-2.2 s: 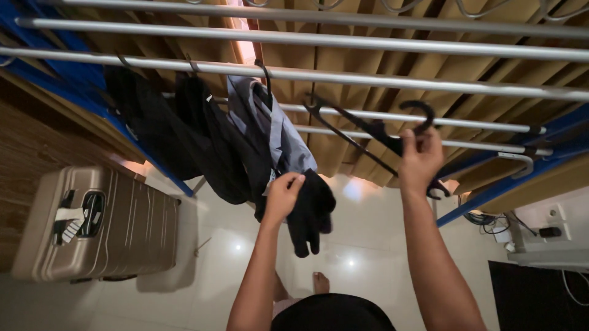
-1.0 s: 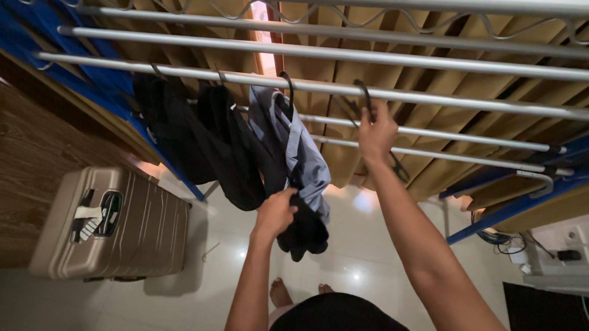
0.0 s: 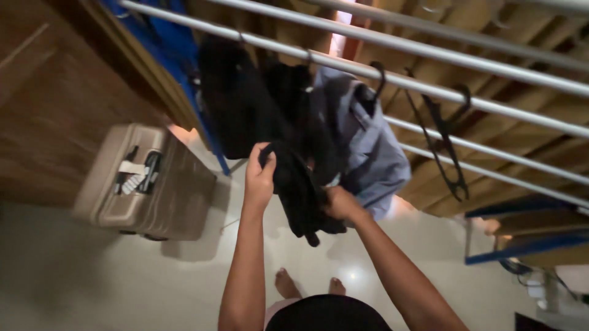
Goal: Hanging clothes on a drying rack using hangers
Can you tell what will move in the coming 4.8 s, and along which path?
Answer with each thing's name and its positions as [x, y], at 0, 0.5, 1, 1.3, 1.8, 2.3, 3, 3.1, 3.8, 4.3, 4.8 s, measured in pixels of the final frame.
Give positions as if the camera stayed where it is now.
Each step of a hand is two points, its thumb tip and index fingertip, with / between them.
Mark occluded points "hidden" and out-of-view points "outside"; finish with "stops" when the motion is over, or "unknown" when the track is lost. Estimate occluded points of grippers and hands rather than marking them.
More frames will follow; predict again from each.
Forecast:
black garment: [299, 193] [252, 161] [197, 154] [146, 158] [137, 179] [155, 181] [146, 180] [145, 180] [139, 183] stops
left hand: [270, 153]/[274, 147] [194, 154]/[188, 144] [131, 161]/[120, 150] [89, 172]/[63, 161] [127, 184]/[110, 177] [141, 204]/[138, 196] [130, 202]/[123, 201] [132, 201]/[125, 202] [131, 143]/[132, 140] [198, 99]/[200, 93] [302, 121]/[307, 117]
right hand: [319, 207]/[322, 197] [289, 144]/[284, 136] [214, 116]/[207, 109] [136, 121]/[117, 108] [111, 160]/[95, 143] [155, 167]/[166, 150] [132, 158]/[123, 143] [142, 160]/[134, 146] [151, 136]/[150, 123] [209, 95]/[209, 85] [340, 110]/[340, 104]

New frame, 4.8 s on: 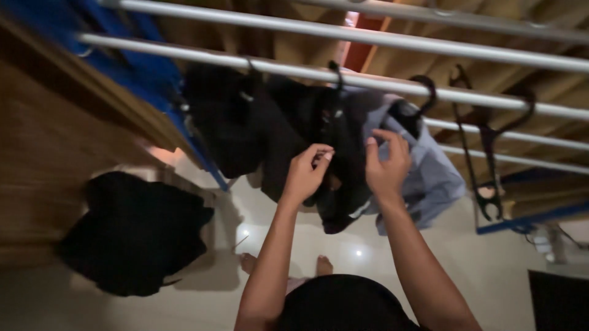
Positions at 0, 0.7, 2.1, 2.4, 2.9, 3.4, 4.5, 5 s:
light blue shirt: [419, 170] [404, 179] [409, 186] [417, 186] [419, 187] [422, 196] [431, 197] [445, 214]
black plastic hanger: [409, 118] [401, 118] [419, 159] [429, 155] [431, 153] [425, 164] [440, 165] [443, 158]
left hand: [329, 156]/[333, 149] [392, 146]/[395, 126] [368, 136]/[369, 116] [360, 134]/[365, 119] [378, 142]/[373, 123] [364, 134]/[372, 124] [354, 123]/[366, 124] [353, 118]/[363, 117]
right hand: [373, 140]/[373, 134] [397, 130]/[408, 124] [427, 171]/[426, 159] [438, 169]/[437, 162] [437, 164]/[440, 165] [440, 178]/[440, 176] [460, 185]/[473, 193] [461, 171]/[463, 167]

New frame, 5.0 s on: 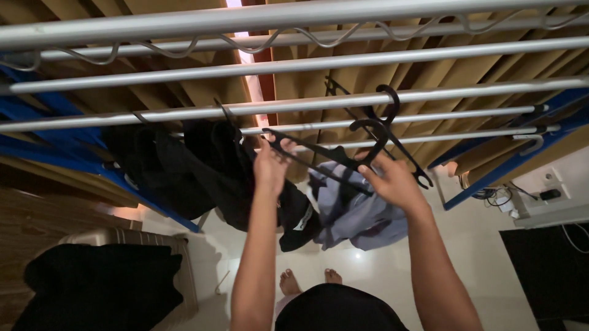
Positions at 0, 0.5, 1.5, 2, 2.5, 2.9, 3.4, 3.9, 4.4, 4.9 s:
light blue shirt: [357, 210] [353, 220] [338, 219] [332, 220] [331, 230] [324, 217] [339, 226] [290, 241] [162, 260] [96, 258]
black plastic hanger: [341, 159] [331, 174] [332, 155] [328, 130] [328, 134] [323, 131] [323, 131] [323, 131] [323, 131] hidden
left hand: [265, 140]/[276, 137] [351, 184]/[345, 193] [332, 200]/[333, 190] [324, 201]/[332, 188] [323, 192]/[326, 187] [317, 185]/[320, 180] [340, 238]/[334, 212] [268, 234]/[263, 216] [123, 252]/[125, 249] [34, 284]/[14, 286]
right hand: [356, 167]/[359, 163] [347, 178]/[346, 172] [350, 158]/[355, 159] [335, 138]/[337, 133] [335, 143]/[334, 135] [348, 208]/[338, 190] [355, 194]/[351, 194] [289, 200]/[283, 198] [188, 246]/[168, 204] [126, 204]/[129, 200]

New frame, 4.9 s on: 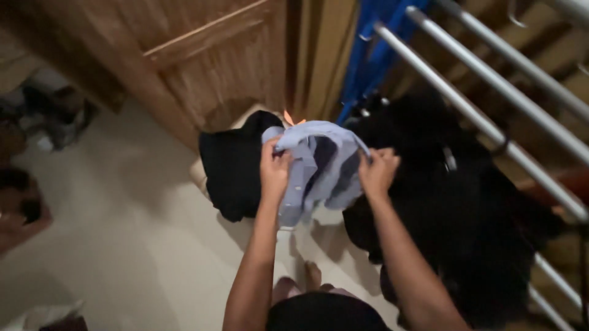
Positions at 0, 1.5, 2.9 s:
light blue shirt: [316, 170] [253, 142] [248, 141]
left hand: [286, 150]/[281, 140] [262, 168]/[259, 152] [257, 159]/[257, 152]
right hand: [361, 155]/[366, 156] [266, 133]/[268, 130] [277, 144]/[279, 131]

